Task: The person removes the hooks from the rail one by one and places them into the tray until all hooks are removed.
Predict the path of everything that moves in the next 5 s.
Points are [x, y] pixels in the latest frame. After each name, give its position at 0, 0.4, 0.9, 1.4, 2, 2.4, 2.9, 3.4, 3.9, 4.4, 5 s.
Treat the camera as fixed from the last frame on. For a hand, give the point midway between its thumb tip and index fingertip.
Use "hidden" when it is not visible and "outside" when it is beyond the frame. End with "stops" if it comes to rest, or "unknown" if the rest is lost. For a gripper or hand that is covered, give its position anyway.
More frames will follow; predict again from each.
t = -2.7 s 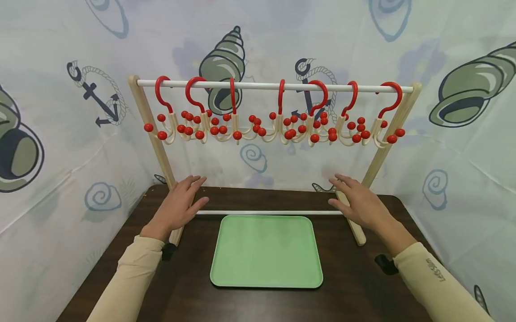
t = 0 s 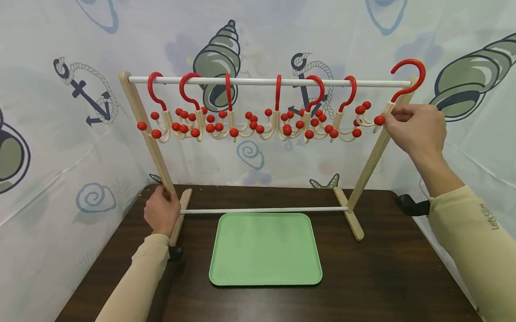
red and cream multi-prong hook: [389, 108] [393, 147] [327, 215] [301, 220] [297, 220] stops
right hand: [383, 111] [384, 152] [319, 218] [294, 222] [291, 223] [291, 220] [297, 218] [320, 185] [343, 119] [332, 118] [335, 119]

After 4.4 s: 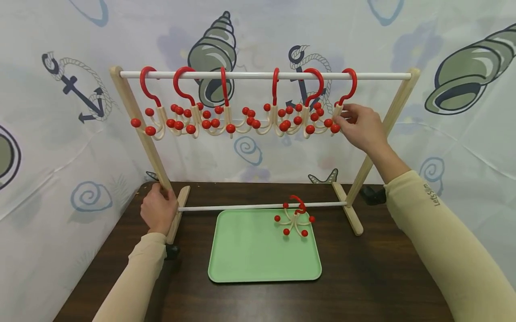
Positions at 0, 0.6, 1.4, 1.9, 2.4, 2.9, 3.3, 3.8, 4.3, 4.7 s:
red and cream multi-prong hook: [338, 112] [343, 111] [366, 118] [335, 206] [312, 243] [305, 245] stops
right hand: [330, 112] [334, 114] [355, 124] [328, 211] [305, 246] [298, 247] [296, 245] [301, 240] [318, 187] [313, 117]

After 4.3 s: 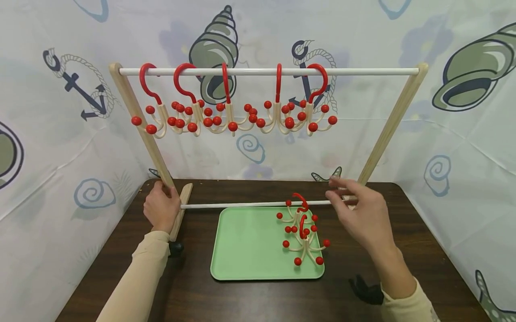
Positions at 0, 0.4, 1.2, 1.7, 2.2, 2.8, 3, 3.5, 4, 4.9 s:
red and cream multi-prong hook: [309, 110] [309, 110] [309, 108] [322, 99] [334, 119] [292, 188] [275, 203] [271, 210] [271, 214] [274, 217]
right hand: [322, 186] [317, 114] [301, 108] [314, 98] [324, 119] [284, 189] [267, 200] [263, 207] [263, 212] [267, 211]

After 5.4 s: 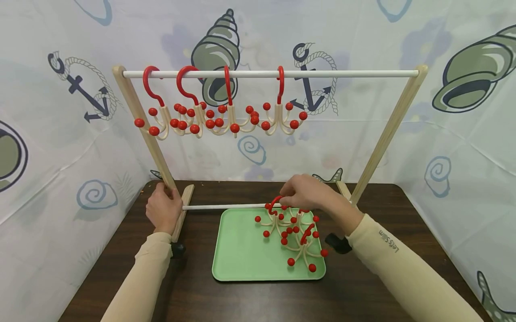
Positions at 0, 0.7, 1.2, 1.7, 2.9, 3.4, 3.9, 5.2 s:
red and cream multi-prong hook: [278, 112] [278, 112] [278, 110] [285, 108] [273, 212] [273, 252] stops
right hand: [273, 200] [279, 109] [268, 111] [277, 108] [265, 215] [265, 251] stops

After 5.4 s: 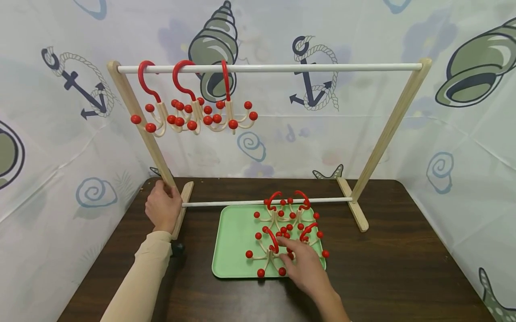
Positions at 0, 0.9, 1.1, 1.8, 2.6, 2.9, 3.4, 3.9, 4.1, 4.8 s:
red and cream multi-prong hook: [229, 107] [229, 107] [229, 107] [229, 107] [248, 96] [256, 125] [244, 193] [238, 210] [241, 213] [244, 216]
right hand: [272, 247] [267, 159] [251, 122] [219, 105] [239, 96] [246, 127] [237, 192] [233, 209] [236, 211] [245, 209]

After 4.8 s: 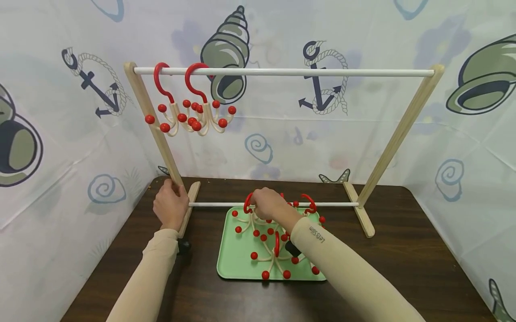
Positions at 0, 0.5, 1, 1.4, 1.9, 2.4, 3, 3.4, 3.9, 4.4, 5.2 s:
red and cream multi-prong hook: [207, 109] [207, 109] [207, 109] [206, 109] [217, 108] [243, 99] [246, 184] [234, 228] [230, 228] [232, 231] [239, 230]
right hand: [252, 210] [251, 171] [215, 106] [197, 105] [207, 104] [234, 94] [237, 181] [226, 224] [225, 223] [226, 226] [238, 220]

